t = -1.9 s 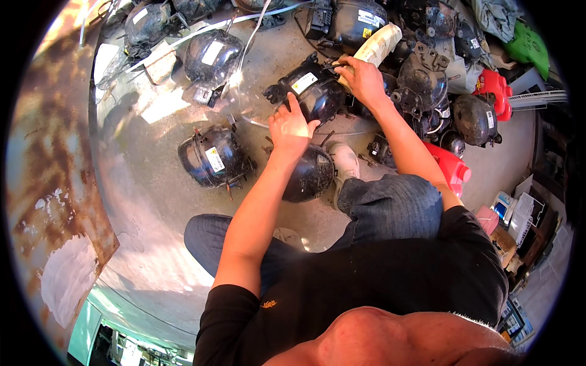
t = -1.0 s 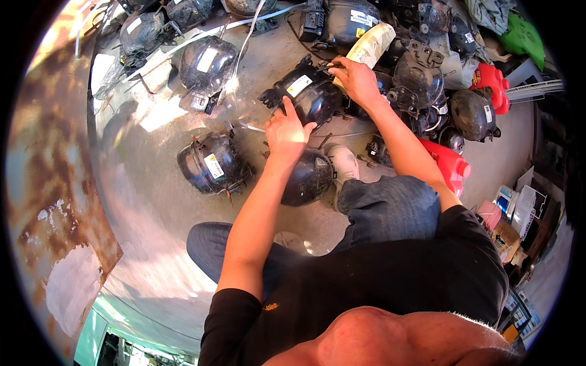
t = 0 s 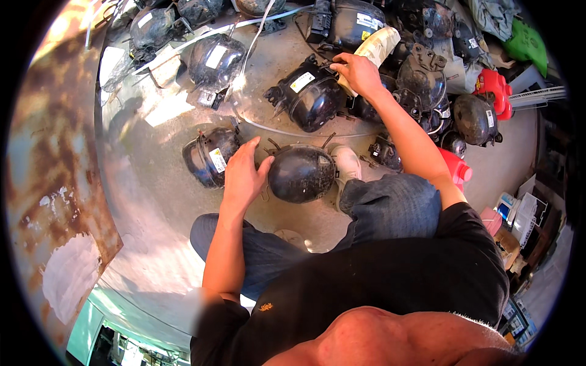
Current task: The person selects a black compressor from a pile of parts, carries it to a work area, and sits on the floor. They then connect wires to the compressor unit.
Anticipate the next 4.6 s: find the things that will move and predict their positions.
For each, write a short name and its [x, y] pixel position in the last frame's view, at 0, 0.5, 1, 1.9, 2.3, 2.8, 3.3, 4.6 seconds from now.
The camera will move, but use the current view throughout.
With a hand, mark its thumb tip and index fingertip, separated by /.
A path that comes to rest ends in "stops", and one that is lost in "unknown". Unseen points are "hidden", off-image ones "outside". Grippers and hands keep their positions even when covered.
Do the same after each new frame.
black compressor with white label: [309, 94] [309, 92] [311, 88] [310, 89] [308, 87] [306, 88] [306, 87] [302, 85]
left hand: [269, 158]/[258, 138] [272, 155]/[262, 137] [280, 154]/[270, 137] [274, 152]/[265, 138] [272, 152]/[263, 138] [273, 150]/[264, 137] [274, 150]/[267, 139] [278, 148]/[270, 135]
right hand: [332, 66]/[337, 62] [329, 59]/[334, 55] [327, 52]/[333, 49] [327, 51]/[332, 47] [322, 47]/[327, 44] [319, 48]/[326, 46] [317, 47]/[327, 44] [325, 48]/[315, 39]

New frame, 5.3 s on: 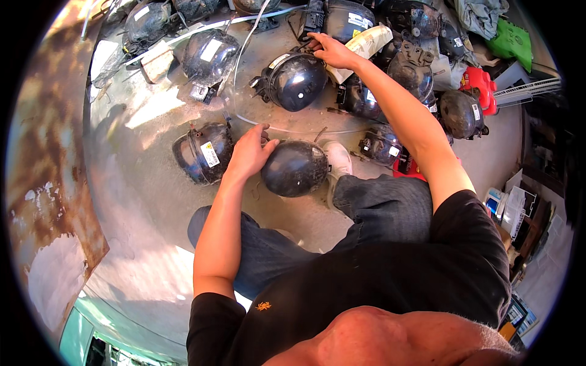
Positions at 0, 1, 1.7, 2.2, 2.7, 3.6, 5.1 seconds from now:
black compressor with white label: [293, 81] [293, 81] [296, 76] [290, 76] [275, 70] [282, 80] [287, 79]
left hand: [275, 141]/[266, 127] [274, 141]/[264, 126] [294, 99]/[267, 66] [284, 98]/[255, 68] [268, 82]/[253, 66] [274, 91]/[258, 95] [257, 36]/[263, 35]
right hand: [316, 52]/[307, 34] [318, 55]/[308, 32] [323, 48]/[317, 34] [322, 46]/[316, 45] [320, 48]/[312, 49] [300, 72]/[304, 79] [311, 60]/[287, 62]

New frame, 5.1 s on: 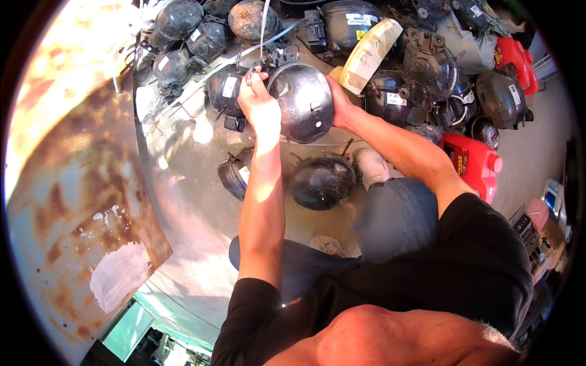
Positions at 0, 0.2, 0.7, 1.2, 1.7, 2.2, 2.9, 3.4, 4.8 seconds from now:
black compressor with white label: [299, 102] [285, 110] [264, 180] [208, 172] [182, 201] [198, 212] [198, 212] [199, 212] [201, 204]
left hand: [253, 74]/[260, 69] [225, 84]/[231, 77] [194, 187]/[203, 185] [173, 207]/[180, 201] [161, 244]/[158, 237] [181, 254]/[173, 248] [181, 255]/[173, 249] [183, 254]/[174, 248] [183, 249]/[174, 242]
right hand: [320, 75]/[299, 82] [300, 73]/[280, 87] [268, 133]/[260, 152] [214, 126]/[223, 140] [179, 138]/[194, 139] [199, 152]/[201, 144] [203, 155]/[204, 155] [204, 154]/[203, 156] [208, 145]/[205, 142]

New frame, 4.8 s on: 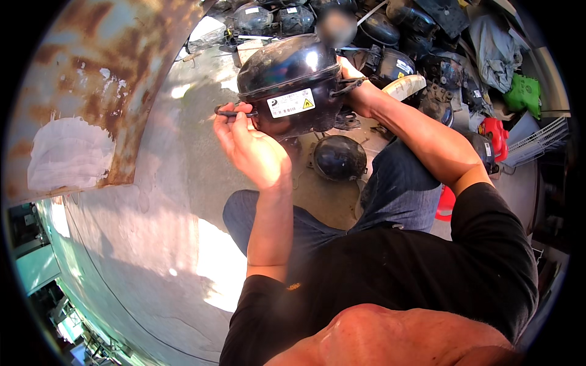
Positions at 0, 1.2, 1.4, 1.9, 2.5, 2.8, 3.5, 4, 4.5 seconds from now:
black compressor with white label: [291, 86] [290, 81] [292, 78] [305, 68] [306, 66] [306, 64] [310, 60] [314, 61] [325, 58]
left hand: [237, 115]/[227, 105] [244, 110]/[230, 94] [246, 109]/[231, 92] [280, 114]/[238, 87] [279, 114]/[240, 83] [265, 113]/[232, 86] [259, 113]/[233, 85] [283, 116]/[251, 79] [305, 118]/[268, 77]
right hand: [331, 53]/[310, 58] [334, 48]/[307, 59] [337, 46]/[310, 59] [348, 40]/[326, 48] [350, 41]/[329, 47] [354, 38]/[327, 45] [363, 41]/[336, 43] [358, 39]/[335, 46] [354, 45]/[336, 51]

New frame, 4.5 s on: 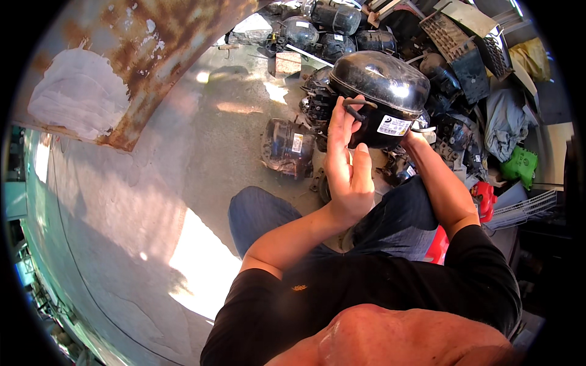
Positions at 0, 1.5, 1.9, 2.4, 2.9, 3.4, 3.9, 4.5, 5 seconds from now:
black compressor with white label: [377, 98] [376, 102] [360, 99] [359, 97] [358, 100] [336, 115] [387, 199] [431, 345] hidden
left hand: [360, 146]/[342, 100] [368, 151]/[346, 103] [332, 129]/[313, 94] [313, 114]/[297, 90] [317, 112]/[302, 89] [298, 115]/[291, 106] [378, 174]/[384, 179] unknown
right hand: [396, 92]/[378, 92] [382, 104]/[373, 101] [389, 94]/[377, 87] [400, 90]/[371, 86] [394, 93]/[367, 91] [364, 106]/[338, 113] [397, 196]/[371, 200] [438, 270]/[398, 291] outside

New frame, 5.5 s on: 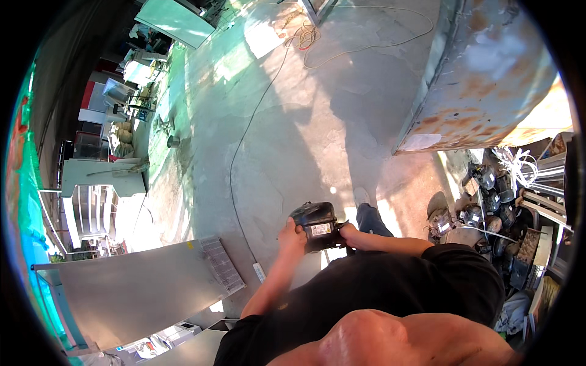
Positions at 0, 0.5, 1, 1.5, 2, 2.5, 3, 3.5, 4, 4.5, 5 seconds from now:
black compressor with white label: [316, 226] [257, 140] [233, 77] [225, 36] [220, 11] outside outside outside outside [222, 5] [225, 14]
left hand: [289, 214]/[295, 223] [235, 131]/[240, 135] [215, 77]/[217, 79] [212, 45]/[211, 45] [213, 18]/[211, 18] outside/[213, 0] outside outside outside [224, 9]/[224, 8] [228, 17]/[229, 16]
right hand: [335, 224]/[329, 227] [284, 139]/[285, 144] [245, 81]/[254, 85] [229, 30]/[237, 31] [222, 6]/[227, 6] outside outside outside outside [222, 1]/outside [225, 10]/[226, 10]

